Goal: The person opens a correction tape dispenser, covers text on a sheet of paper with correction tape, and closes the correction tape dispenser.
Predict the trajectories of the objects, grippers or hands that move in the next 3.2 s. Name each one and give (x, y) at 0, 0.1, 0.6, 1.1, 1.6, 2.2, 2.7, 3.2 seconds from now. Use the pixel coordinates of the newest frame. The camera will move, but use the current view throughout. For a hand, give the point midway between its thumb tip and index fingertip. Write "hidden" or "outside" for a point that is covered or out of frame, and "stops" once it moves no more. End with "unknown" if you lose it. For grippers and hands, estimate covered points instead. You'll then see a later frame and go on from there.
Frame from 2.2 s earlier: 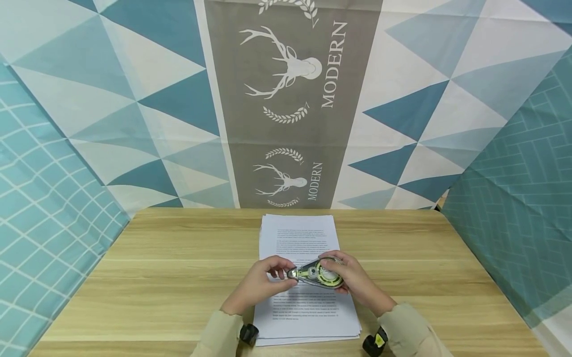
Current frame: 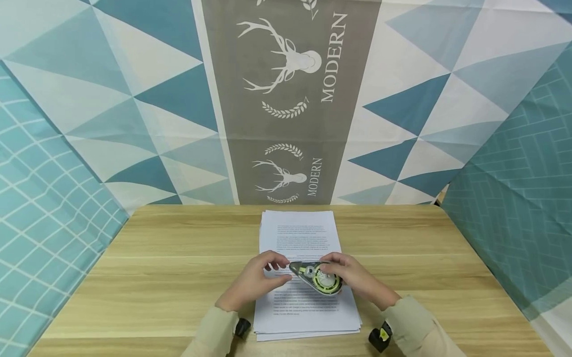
gray and green correction tape dispenser: (318, 276) (322, 273) (349, 254) (372, 246) (380, 246) stops
left hand: (284, 274) (281, 274) (271, 280) stops
right hand: (316, 269) (320, 266) (350, 248) (376, 241) (385, 242) stops

